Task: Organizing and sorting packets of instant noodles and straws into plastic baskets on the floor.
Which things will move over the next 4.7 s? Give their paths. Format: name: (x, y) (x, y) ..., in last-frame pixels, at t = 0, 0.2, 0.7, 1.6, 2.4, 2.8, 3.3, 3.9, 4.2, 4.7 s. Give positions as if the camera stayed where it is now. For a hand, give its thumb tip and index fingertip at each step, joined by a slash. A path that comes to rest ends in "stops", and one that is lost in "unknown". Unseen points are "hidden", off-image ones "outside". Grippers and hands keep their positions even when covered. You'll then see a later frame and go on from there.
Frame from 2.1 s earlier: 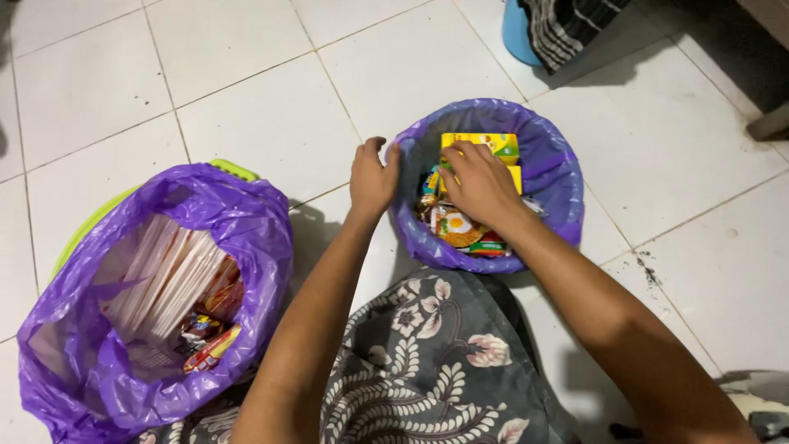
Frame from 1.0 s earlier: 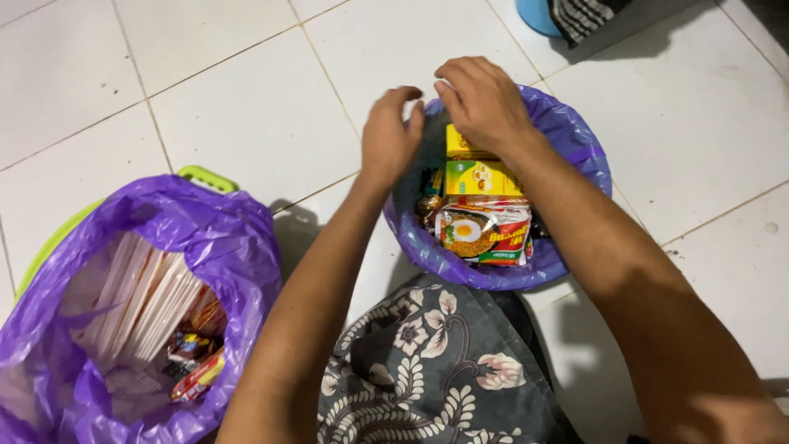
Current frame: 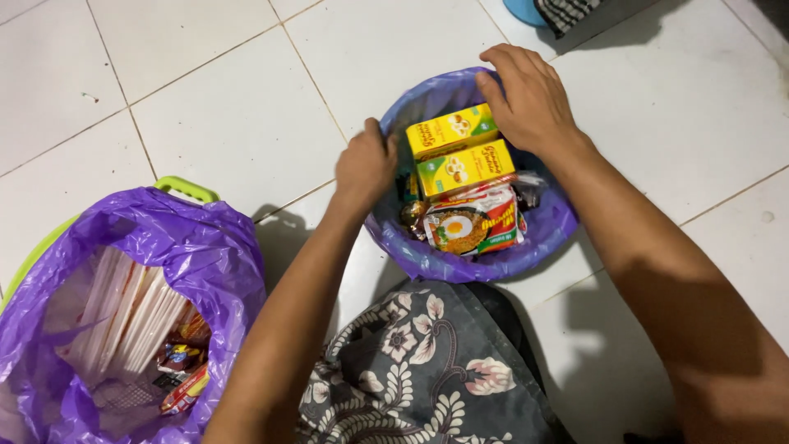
blue basket with purple bag liner: (471, 176) (464, 170) (467, 176) (460, 177) (467, 185) (468, 186) (449, 180) (462, 194) (461, 184) (453, 187)
left hand: (397, 136)/(377, 135) (423, 106)/(400, 70) (428, 99)/(427, 82) (451, 98)/(437, 65) (434, 95)/(411, 97) (461, 108)/(444, 73) (519, 109)/(509, 80) (433, 101)/(408, 100) (401, 109)/(378, 115) (478, 90)/(467, 74)
right hand: (481, 79)/(486, 57) (488, 70)/(496, 47) (499, 77)/(519, 85) (500, 84)/(514, 60) (501, 93)/(525, 102) (538, 117)/(556, 88) (532, 118)/(542, 109) (504, 116)/(528, 112) (506, 107)/(534, 77) (494, 80)/(511, 94)

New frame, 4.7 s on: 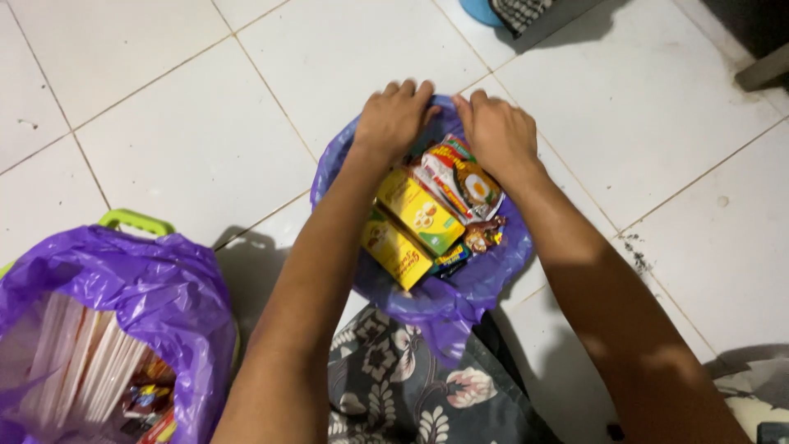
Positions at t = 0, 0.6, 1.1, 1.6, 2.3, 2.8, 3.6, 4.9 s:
blue basket with purple bag liner: (424, 207) (433, 217) (440, 203) (435, 195) stops
small orange sachet: (153, 369) (153, 369) (153, 369) (153, 369) (153, 369) (153, 369) (133, 365) (99, 377)
left hand: (442, 109)/(430, 92) (395, 126)/(372, 124) (349, 160)/(338, 161) (254, 308)/(215, 261) (94, 354)/(57, 333) (82, 352)/(61, 333) (68, 355)/(63, 339) (70, 346)/(74, 363)
right hand: (456, 100)/(475, 112) (471, 122)/(496, 138) (476, 146)/(505, 101) (343, 210)/(355, 146) (73, 364)/(63, 309) (135, 321)/(143, 278) (136, 333)/(149, 314) (133, 369)/(140, 347)

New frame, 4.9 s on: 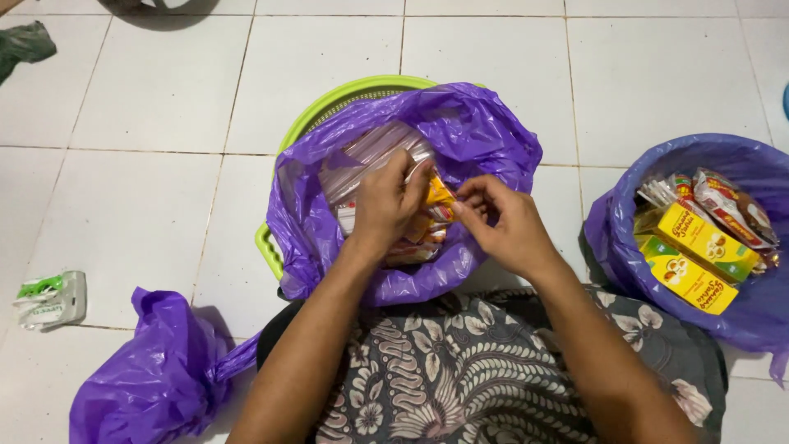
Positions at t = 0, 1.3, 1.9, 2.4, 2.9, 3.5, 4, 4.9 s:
small orange sachet: (438, 197) (470, 175) (481, 176) (447, 160) (492, 204) (504, 210) (496, 197) (467, 177)
left hand: (427, 164)/(408, 177) (460, 182)/(455, 166) (471, 186)/(455, 180) (462, 173)/(461, 166) (485, 217)/(479, 191) (499, 222)/(487, 205) (491, 209)/(483, 191) (456, 177)/(445, 166)
right hand: (456, 209)/(460, 197) (482, 184)/(493, 164) (486, 185)/(506, 184) (454, 212)/(463, 176) (485, 180)/(494, 159) (520, 166)/(522, 195) (521, 169)/(521, 195) (478, 189)/(487, 174)

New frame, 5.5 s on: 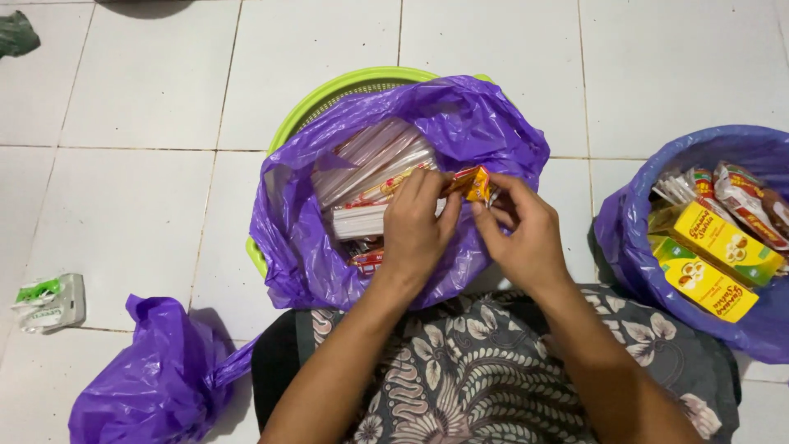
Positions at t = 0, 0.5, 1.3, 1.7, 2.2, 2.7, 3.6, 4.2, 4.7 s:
small orange sachet: (472, 185) (478, 199) (486, 232) (502, 237) (500, 253) (459, 229) (417, 190) (452, 191) (489, 223)
left hand: (455, 194)/(446, 182) (490, 230)/(480, 159) (480, 260)/(480, 155) (473, 216)/(471, 155) (470, 196)/(489, 181) (478, 202)/(468, 222) (400, 169)/(403, 164) (451, 186)/(438, 173) (489, 236)/(498, 206)
right hand: (475, 205)/(485, 178) (499, 203)/(485, 180) (489, 214)/(483, 179) (511, 196)/(502, 227) (516, 226)/(502, 245) (473, 228)/(486, 221) (502, 200)/(501, 205) (499, 194)/(500, 183) (478, 215)/(483, 191)

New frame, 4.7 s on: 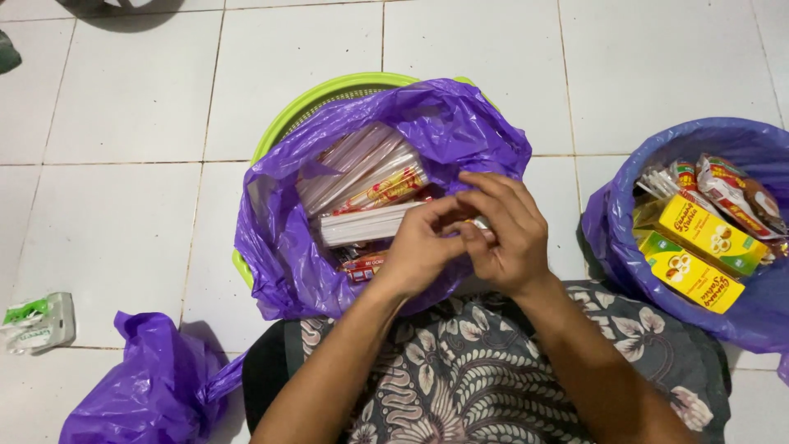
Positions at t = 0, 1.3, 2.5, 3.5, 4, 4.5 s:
small orange sachet: (475, 224) hidden (406, 212) (668, 221) (632, 220) (632, 220)
left hand: (477, 237)/(484, 207) (444, 205)/(470, 230) (396, 215)/(408, 194) (676, 226)/(696, 198) (652, 219)/(665, 170) (529, 234)/(522, 174)
right hand: (461, 217)/(466, 193) (435, 253)/(440, 245) (488, 221)/(493, 214) (714, 249)/(729, 222) (695, 231)/(728, 189) (599, 226)/(637, 168)

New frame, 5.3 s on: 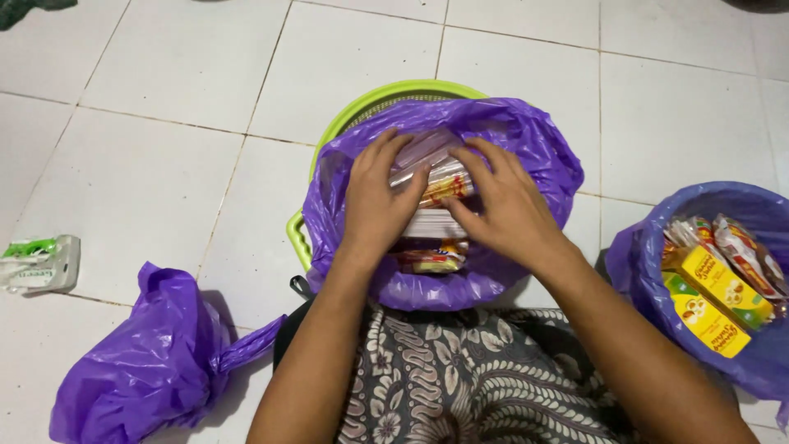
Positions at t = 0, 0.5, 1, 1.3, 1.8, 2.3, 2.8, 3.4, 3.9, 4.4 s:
Mie Sedaap instant noodle packet: (430, 258) (413, 257) (430, 230) (471, 217) (540, 194) (572, 203) (538, 217) (522, 204) (504, 230) (489, 222)
left hand: (426, 172)/(407, 137) (420, 163)/(408, 137) (419, 167)/(411, 149) (437, 176)/(435, 164) (500, 183)/(488, 162) (542, 208)/(536, 150) (526, 164)/(509, 166) (496, 146)/(484, 160) (529, 177)/(500, 198) (489, 157)/(466, 198)
right hand: (447, 203)/(456, 148) (430, 275)/(422, 255) (453, 257)/(441, 216) (498, 244)/(492, 194) (546, 232)/(548, 191) (612, 185)/(607, 170) (552, 206)/(564, 192) (524, 223)/(522, 212) (494, 248)/(505, 235) (497, 249)/(501, 222)

